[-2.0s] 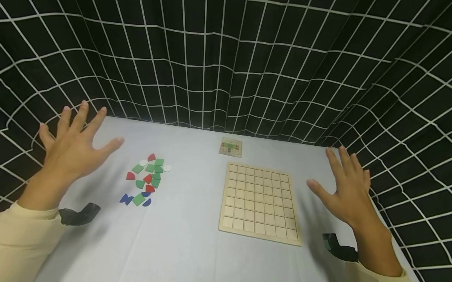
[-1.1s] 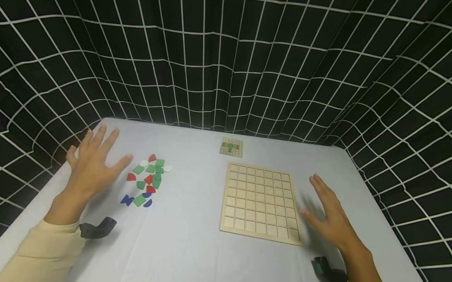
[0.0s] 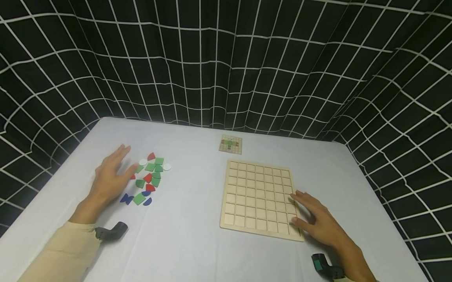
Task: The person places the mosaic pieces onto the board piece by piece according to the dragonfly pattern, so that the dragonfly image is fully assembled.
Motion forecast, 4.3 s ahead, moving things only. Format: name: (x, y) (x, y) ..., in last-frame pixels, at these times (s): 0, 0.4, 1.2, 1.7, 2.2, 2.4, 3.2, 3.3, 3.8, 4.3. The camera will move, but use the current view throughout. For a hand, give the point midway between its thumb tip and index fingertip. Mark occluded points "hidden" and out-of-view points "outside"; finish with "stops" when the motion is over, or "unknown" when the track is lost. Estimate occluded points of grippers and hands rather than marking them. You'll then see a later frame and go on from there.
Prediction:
left hand: (136, 155) (137, 158) (139, 158) (140, 162) (146, 160) (147, 162) (142, 160) (143, 160) (148, 162) (149, 162)

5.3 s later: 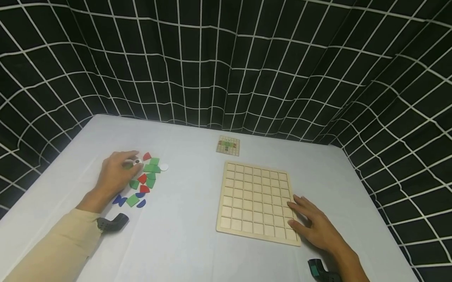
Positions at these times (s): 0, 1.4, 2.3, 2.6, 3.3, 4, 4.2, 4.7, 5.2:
white round eye piece: (137, 161) (214, 159) (247, 173) (248, 174) stops
left hand: (143, 159) (222, 158) (256, 171) (257, 174) (257, 176) (256, 175) (256, 174) (242, 164) (207, 160)

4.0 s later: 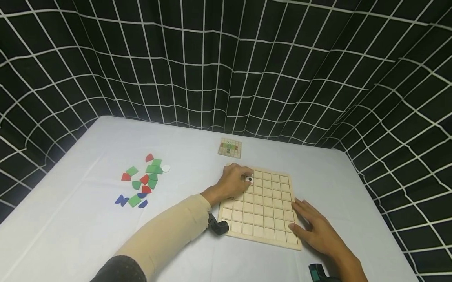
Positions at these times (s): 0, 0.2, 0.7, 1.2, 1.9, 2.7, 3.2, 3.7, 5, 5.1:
white round eye piece: (165, 168) (165, 168) (165, 168) (165, 168) (165, 168) (165, 168) (168, 171) (171, 171) (182, 166) (185, 166)
left hand: (257, 177) (257, 177) (243, 167) (208, 162) (168, 160) (170, 166) (170, 164) (173, 167) (189, 164) (192, 163)

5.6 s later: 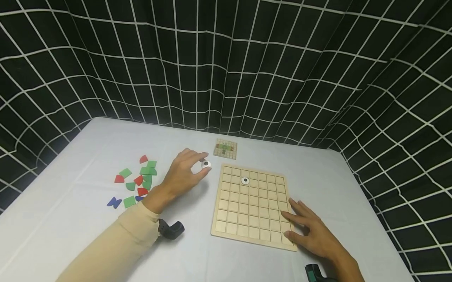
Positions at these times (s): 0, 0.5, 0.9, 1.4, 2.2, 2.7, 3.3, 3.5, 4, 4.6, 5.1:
white round eye piece: (206, 164) (234, 167) (248, 172) (255, 177) (253, 181) stops
left hand: (214, 162) (242, 164) (257, 169) (263, 176) (262, 181) (262, 181) (247, 166) (234, 163) (195, 158) (161, 160) (156, 168)

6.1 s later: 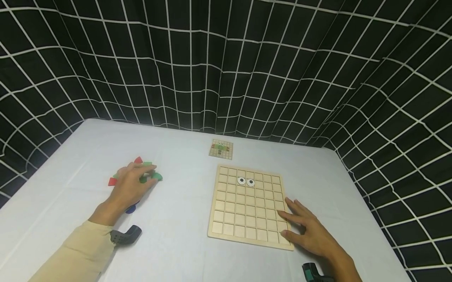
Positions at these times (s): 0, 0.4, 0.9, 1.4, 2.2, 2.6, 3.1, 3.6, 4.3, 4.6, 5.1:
green quarter-circle piece: (157, 176) (166, 172) (187, 171) (219, 175) (251, 189) stops
left hand: (159, 174) (167, 172) (189, 171) (222, 174) (255, 187) (257, 189) (257, 189) (255, 186) (199, 167) (170, 167) (146, 175)

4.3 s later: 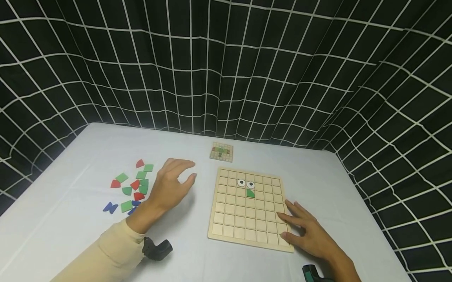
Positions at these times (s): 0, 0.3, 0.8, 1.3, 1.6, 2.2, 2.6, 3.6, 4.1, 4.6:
green square piece: (144, 183) (144, 183) (145, 183) (145, 183) (146, 183) (152, 183) (154, 182) (180, 175) (209, 176) (232, 180)
left hand: (199, 169) (171, 169) (148, 178) (153, 180) (152, 180) (157, 181) (160, 180) (188, 175) (219, 176) (241, 179)

